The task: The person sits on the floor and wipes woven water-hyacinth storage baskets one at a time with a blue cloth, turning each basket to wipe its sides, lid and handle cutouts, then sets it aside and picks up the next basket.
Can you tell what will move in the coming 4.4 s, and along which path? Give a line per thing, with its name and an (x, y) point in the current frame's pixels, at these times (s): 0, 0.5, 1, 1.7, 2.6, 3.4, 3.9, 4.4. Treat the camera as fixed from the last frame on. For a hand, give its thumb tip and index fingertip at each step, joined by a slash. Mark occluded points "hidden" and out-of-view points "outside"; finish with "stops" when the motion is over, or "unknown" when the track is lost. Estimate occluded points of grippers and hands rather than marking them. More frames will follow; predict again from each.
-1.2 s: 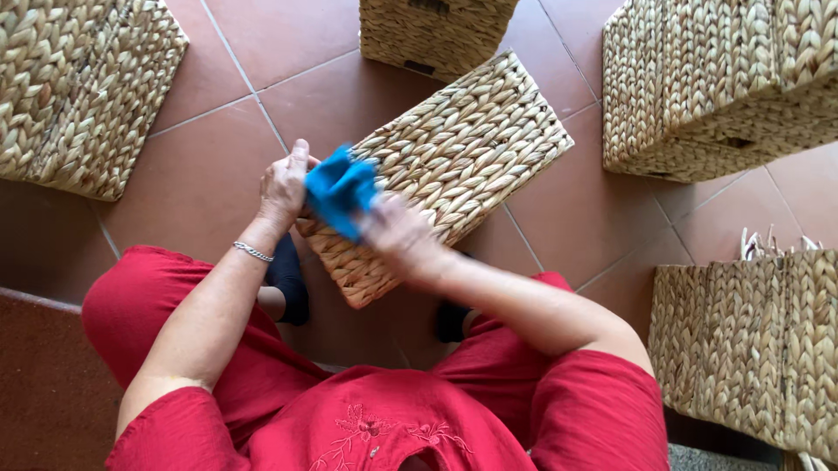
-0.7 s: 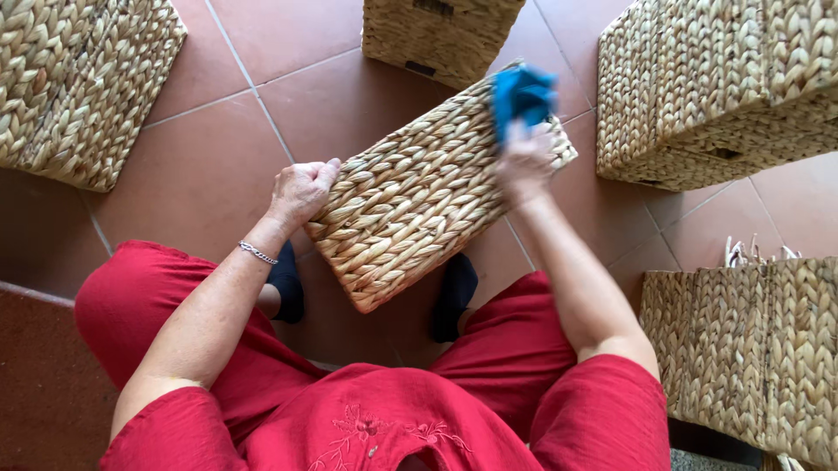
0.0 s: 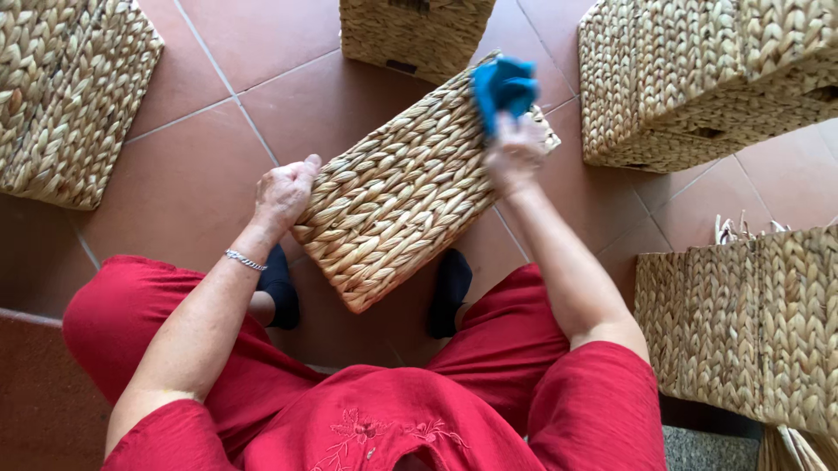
woven water-hyacinth basket: (419, 186) (414, 183) (406, 163) (411, 169) (402, 190) (395, 202) (412, 188) (396, 196)
blue cloth: (504, 92) (410, 124) (304, 236) (319, 234) (396, 161) (356, 170) (320, 207) (513, 134)
left hand: (312, 157)/(310, 177) (303, 163)/(300, 183) (287, 152)/(287, 167) (286, 162)/(279, 175) (285, 165)/(281, 180) (256, 147)/(290, 169) (278, 153)/(288, 171) (286, 158)/(285, 178)
right hand: (493, 138)/(489, 121) (449, 168)/(436, 150) (377, 252)/(354, 238) (378, 257)/(363, 245) (447, 203)/(434, 185) (404, 203)/(389, 186) (382, 245)/(373, 227) (521, 134)/(520, 111)

